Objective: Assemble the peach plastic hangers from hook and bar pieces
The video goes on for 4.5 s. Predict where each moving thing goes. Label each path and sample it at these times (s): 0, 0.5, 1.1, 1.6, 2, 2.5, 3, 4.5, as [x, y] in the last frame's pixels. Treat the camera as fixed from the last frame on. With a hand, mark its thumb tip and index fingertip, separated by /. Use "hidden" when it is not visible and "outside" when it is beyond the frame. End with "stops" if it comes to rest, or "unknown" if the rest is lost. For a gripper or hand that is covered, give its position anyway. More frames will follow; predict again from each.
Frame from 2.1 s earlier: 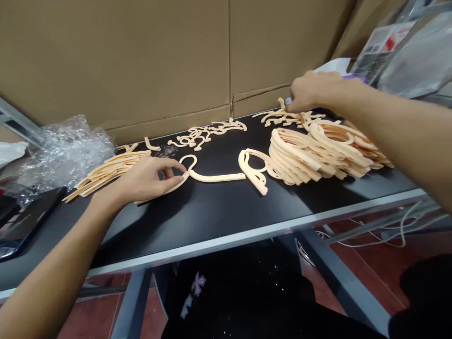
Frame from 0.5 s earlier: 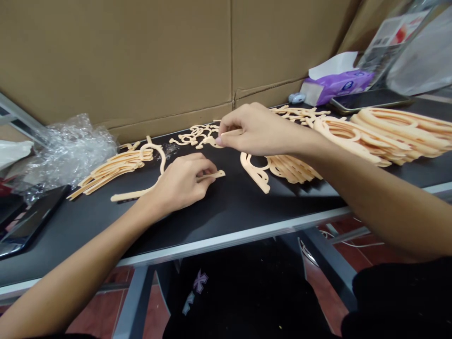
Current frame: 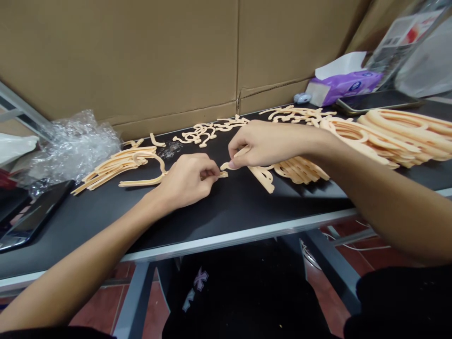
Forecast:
peach folding hanger with hook and two arms: [166, 176] [166, 176] [165, 178] [164, 177] [164, 177] [166, 175] [167, 174] [185, 165]
small curved peach hanger end piece: [237, 157] [237, 162] [236, 165] [234, 166] [232, 168] [237, 154] [240, 145] [227, 149]
left hand: [212, 175]/[218, 179] [210, 177]/[219, 181] [210, 177]/[219, 182] [209, 177]/[218, 180] [211, 176]/[217, 180] [214, 172]/[221, 174] [206, 166]/[214, 164] [201, 156]/[210, 159]
right hand: [234, 166]/[242, 169] [236, 170]/[245, 172] [235, 172]/[243, 174] [235, 171]/[239, 172] [236, 167]/[237, 173] [243, 155]/[235, 158] [245, 144]/[234, 146] [240, 149]/[241, 160]

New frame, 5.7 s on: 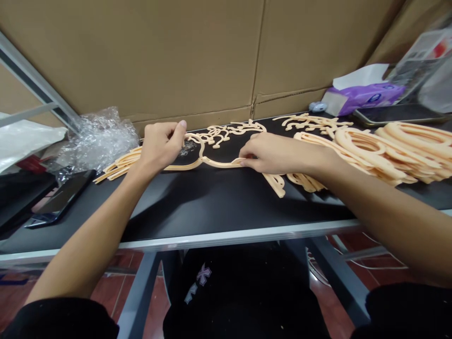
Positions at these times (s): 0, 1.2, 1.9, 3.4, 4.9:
peach folding hanger with hook and two arms: [202, 158] [202, 142] [199, 113] [203, 133] [198, 164]
small curved peach hanger end piece: [240, 161] [240, 150] [232, 138] hidden hidden
left hand: [183, 124]/[179, 145] [173, 114]/[177, 136] [217, 137]/[198, 116] [199, 146]/[197, 148] [193, 169]/[187, 173]
right hand: [245, 163]/[253, 171] [249, 150]/[255, 161] [235, 141]/[239, 152] [249, 131]/[247, 138] [266, 82]/[270, 37]

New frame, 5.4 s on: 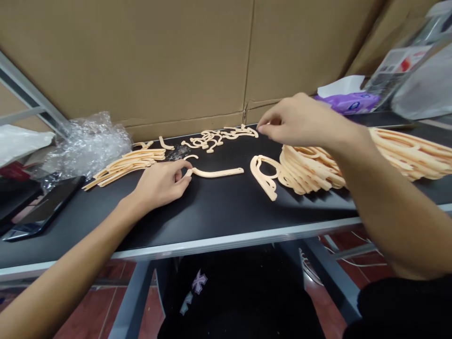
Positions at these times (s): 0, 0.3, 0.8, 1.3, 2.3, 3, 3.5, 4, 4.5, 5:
peach folding hanger with hook and two arms: [192, 170] [193, 172] [194, 173] [193, 173] [192, 171] [196, 176] [180, 173] [174, 173] stops
small curved peach hanger end piece: hidden hidden hidden hidden hidden hidden [145, 190] [140, 187] [142, 179] [141, 181]
small curved peach hanger end piece: hidden hidden [290, 127] [289, 114] [268, 107] [256, 104] [241, 135] [235, 164] [235, 167] [236, 169]
left hand: [188, 177]/[190, 170] [189, 177]/[195, 171] [189, 176]/[197, 171] [190, 175]/[196, 171] [186, 180]/[193, 169] [207, 172]/[207, 164] [215, 172]/[219, 174] [213, 176]/[218, 178] [210, 178]/[218, 181] [210, 178]/[219, 181]

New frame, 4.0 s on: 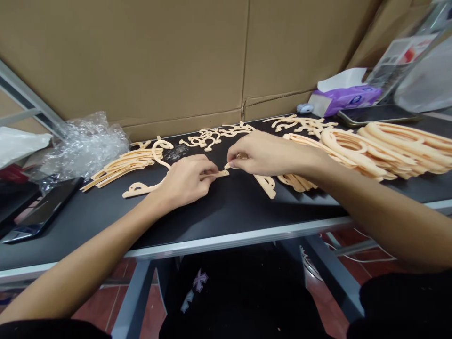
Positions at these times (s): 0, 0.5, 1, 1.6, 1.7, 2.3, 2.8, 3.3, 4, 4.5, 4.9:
peach folding hanger with hook and two arms: [172, 172] [170, 174] [170, 175] [170, 174] [170, 174] [169, 174] [169, 175] [172, 176] [170, 174] [188, 166] [200, 110]
small curved peach hanger end piece: [137, 187] [138, 180] [138, 181] [136, 185] [135, 187] [132, 189] [133, 189] [135, 191] [134, 189] [153, 175] [165, 113]
small curved peach hanger end piece: [232, 162] [233, 165] [234, 167] [233, 171] [233, 170] [232, 170] [233, 157] [227, 148] [220, 166] [224, 170] [228, 138]
left hand: [211, 175]/[216, 176] [208, 177]/[216, 180] [208, 177]/[217, 180] [208, 176]/[217, 180] [209, 176]/[218, 181] [209, 176]/[216, 180] [210, 175]/[215, 178] [213, 174]/[217, 177] [213, 173]/[214, 180] [160, 123]/[160, 136] [169, 123]/[170, 145]
right hand: [241, 162]/[232, 171] [239, 167]/[231, 175] [240, 168]/[232, 177] [240, 170]/[237, 180] [240, 170]/[238, 181] [238, 167]/[236, 176] [235, 153]/[226, 150] [228, 155]/[224, 130] [224, 170]/[224, 171] [224, 169]/[226, 175] [227, 141]/[228, 151]

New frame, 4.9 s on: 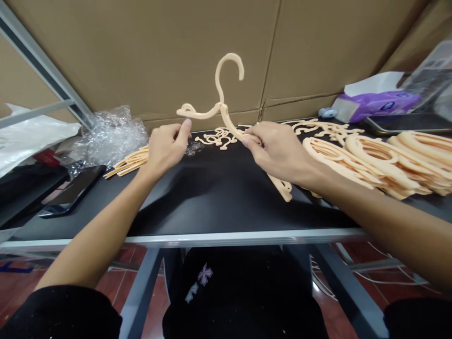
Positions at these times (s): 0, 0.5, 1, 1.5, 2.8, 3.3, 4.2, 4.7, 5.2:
peach folding hanger with hook and two arms: [222, 106] [204, 142] [217, 154] [220, 166] [228, 169] [292, 157] [279, 163] [288, 177] [288, 177]
small curved peach hanger end piece: [188, 108] [194, 101] [233, 135] hidden [238, 166] hidden hidden hidden hidden
small curved peach hanger end piece: [247, 137] [244, 149] [241, 161] [235, 170] [235, 178] hidden hidden hidden hidden
left hand: [190, 118]/[188, 139] [202, 120]/[202, 130] [218, 145]/[218, 144] [220, 158]/[218, 158] [222, 185]/[229, 159] [247, 190]/[251, 174] [229, 172]/[233, 163] [163, 158]/[158, 155] [174, 157]/[171, 159]
right hand: [246, 139]/[245, 149] [240, 157]/[237, 166] [237, 162]/[230, 164] [232, 173]/[235, 172] [230, 181]/[221, 160] [292, 162]/[301, 157] [278, 174]/[280, 177] unknown

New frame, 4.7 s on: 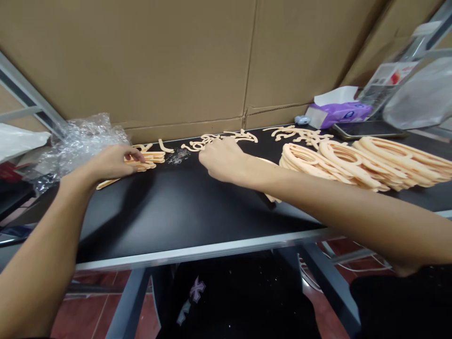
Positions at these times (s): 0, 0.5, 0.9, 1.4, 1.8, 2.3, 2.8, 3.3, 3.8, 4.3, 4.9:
peach hanger bar piece: hidden [149, 166] [180, 175] [185, 182] stops
peach hanger hook piece: hidden [205, 161] [203, 169] [206, 167] [202, 162] [212, 155] [212, 156] [207, 155] [209, 155] [212, 156] [207, 157]
left hand: [147, 168]/[143, 165] [159, 167]/[157, 168] [191, 174]/[191, 177] [195, 179]/[204, 182] [197, 176]/[202, 180] [198, 179]/[205, 183] [198, 179]/[203, 182] [200, 184]/[203, 185] stops

